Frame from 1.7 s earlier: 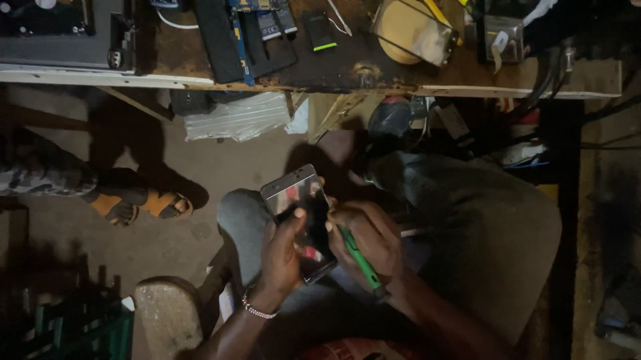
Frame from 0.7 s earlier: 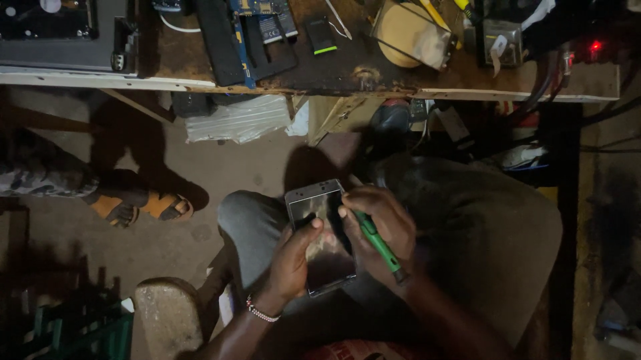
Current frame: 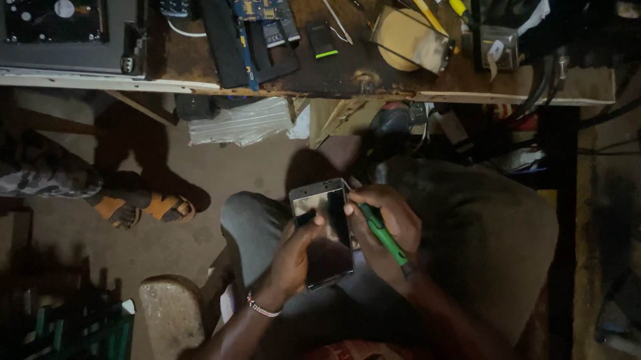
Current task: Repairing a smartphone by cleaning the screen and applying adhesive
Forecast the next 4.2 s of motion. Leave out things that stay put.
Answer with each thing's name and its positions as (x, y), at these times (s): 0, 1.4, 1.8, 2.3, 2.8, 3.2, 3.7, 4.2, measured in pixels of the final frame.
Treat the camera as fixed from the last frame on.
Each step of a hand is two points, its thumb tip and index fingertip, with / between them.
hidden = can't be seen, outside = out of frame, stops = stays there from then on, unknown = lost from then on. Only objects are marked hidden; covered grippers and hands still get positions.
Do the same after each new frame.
grey smartphone: (322, 233) (324, 240) (327, 242) (327, 244) (328, 245) (330, 249) (332, 255) (327, 252)
green-handled screwdriver: (383, 236) (384, 243) (385, 243) (384, 243) (386, 239) (383, 244) (386, 244) (372, 253)
left hand: (320, 217)/(337, 206) (324, 226)/(334, 211) (328, 226)/(341, 211) (330, 226)/(343, 211) (327, 227)/(351, 229) (335, 236)/(346, 221) (339, 246)/(350, 233) (297, 205)/(341, 232)
right hand: (352, 208)/(352, 198) (349, 214)/(350, 205) (345, 213)/(346, 207) (340, 214)/(342, 210) (348, 213)/(346, 209) (339, 218)/(340, 213) (339, 218)/(339, 217) (329, 230)/(327, 228)

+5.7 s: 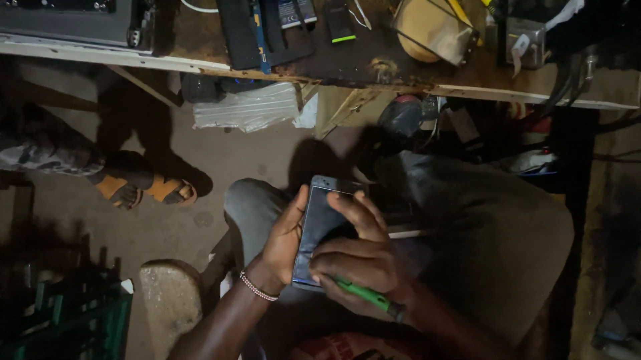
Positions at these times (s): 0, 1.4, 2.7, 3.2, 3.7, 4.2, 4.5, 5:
grey smartphone: (327, 232) (325, 228) (311, 214) (282, 197) (283, 200) (287, 199) (278, 198) (279, 197)
green-handled screwdriver: (363, 294) (359, 311) (372, 305) (319, 307) (307, 304) (311, 304) (322, 318) (311, 308)
left hand: (307, 189)/(338, 209) (299, 185)/(347, 202) (276, 172)/(346, 188) (234, 174)/(302, 160) (238, 185)/(298, 162) (242, 190)/(299, 164) (228, 182)/(296, 159) (226, 184)/(299, 157)
right hand: (317, 273)/(312, 271) (309, 290)/(305, 286) (319, 294)/(316, 285) (303, 268)/(298, 260) (308, 268)/(309, 279) (314, 266)/(312, 278) (301, 286)/(318, 288) (320, 268)/(300, 273)

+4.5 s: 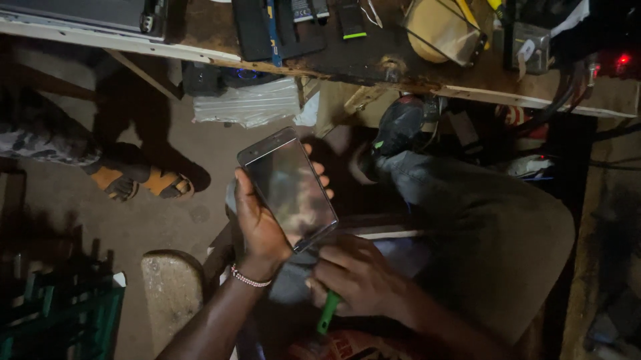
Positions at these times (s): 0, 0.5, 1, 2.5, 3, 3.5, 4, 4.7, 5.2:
grey smartphone: (287, 189) (289, 188) (285, 185) (293, 183) (300, 172) (296, 175) (294, 176) stops
green-handled screwdriver: (329, 310) (319, 299) (439, 230) (398, 211) (408, 208) (409, 213) (412, 215) (402, 221) (412, 217)
left hand: (238, 171)/(306, 151) (238, 173)/(311, 149) (231, 170)/(307, 143) (241, 165)/(313, 156) (324, 193)/(322, 160) (321, 195)/(330, 166) (319, 195)/(329, 168) (318, 203)/(316, 175) (320, 203)/(321, 174)
right hand: (308, 278)/(325, 280) (327, 260)/(308, 265) (411, 215)/(387, 222) (350, 216)/(354, 211) (358, 211)/(357, 214) (356, 213)/(356, 218) (356, 215)/(357, 221) (345, 226)/(351, 227) (361, 214)/(363, 221)

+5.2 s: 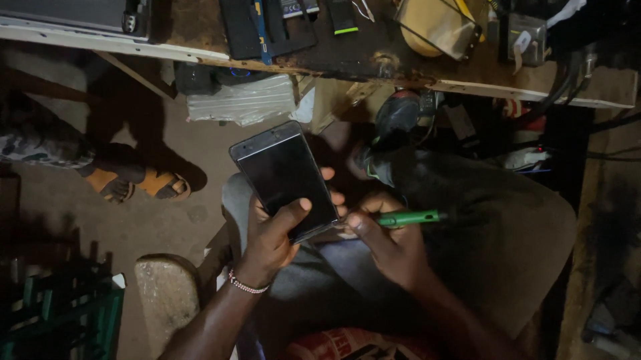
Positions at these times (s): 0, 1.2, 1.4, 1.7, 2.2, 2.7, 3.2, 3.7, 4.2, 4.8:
green-handled screwdriver: (407, 218) (383, 229) (403, 227) (398, 227) (392, 228) (384, 233) (372, 238) (382, 229) (375, 235) (393, 223)
left hand: (313, 206)/(313, 177) (303, 199)/(309, 170) (302, 198)/(310, 175) (308, 202)/(311, 178) (310, 200)/(311, 171) (310, 199)/(312, 175) (308, 201)/(312, 178) (305, 195)/(309, 171) (308, 198)/(310, 175) (307, 193)/(311, 171)
right hand: (355, 216)/(358, 223) (335, 224)/(342, 226) (357, 220)/(362, 223) (346, 221)/(348, 225) (341, 223)/(340, 227) (333, 225)/(334, 230) (320, 235)/(331, 231) (330, 225)/(334, 230) (318, 232)/(325, 234) (346, 211)/(344, 218)

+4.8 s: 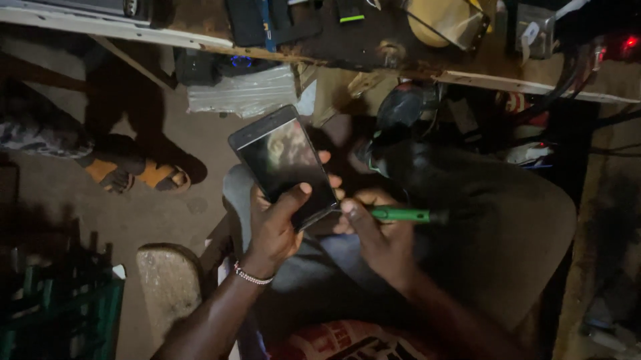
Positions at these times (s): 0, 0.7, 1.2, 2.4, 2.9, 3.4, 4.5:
grey smartphone: (283, 167) (275, 162) (272, 164) (274, 165) (270, 164) (246, 155) (252, 156)
green-handled screwdriver: (397, 214) (421, 187) (578, 1) outside stops
yellow toothbrush: (478, 8) (478, 8) (478, 8) (478, 8) outside (329, 208) (314, 221)
left hand: (309, 183)/(314, 161) (302, 183)/(295, 153) (295, 180)/(301, 149) (295, 177)/(298, 149) (293, 177)/(298, 151) (270, 170)/(275, 145) (283, 175)/(276, 145)
right hand: (348, 202)/(346, 209) (386, 189)/(372, 201) (573, 28)/(574, 36) outside outside (367, 210)/(372, 229) (357, 227)/(344, 219)

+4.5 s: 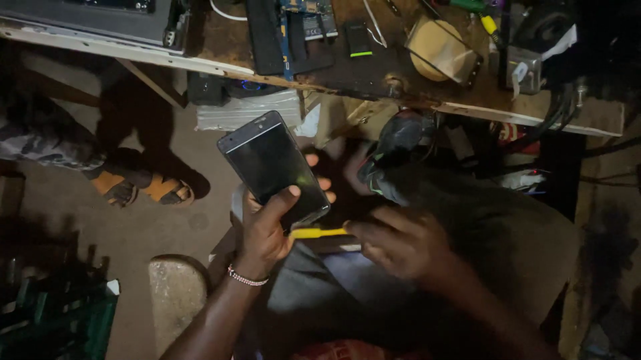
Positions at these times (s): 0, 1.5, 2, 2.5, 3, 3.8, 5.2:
grey smartphone: (273, 171) (273, 169) (286, 175) (301, 185) (311, 187) (315, 191) (317, 191)
yellow toothbrush: (329, 233) (380, 186) (406, 146) outside (488, 45) stops
left hand: (300, 190)/(295, 162) (299, 185)/(294, 155) (283, 187)/(302, 160) (255, 186)/(330, 171) (264, 182)/(339, 170) (327, 201)/(343, 182) (329, 201)/(342, 177)
right hand: (365, 242)/(353, 234) (406, 199)/(405, 194) (409, 185)/(409, 161) (508, 19)/(497, 5) (487, 23)/outside (349, 162)/(353, 153) (351, 159)/(346, 155)

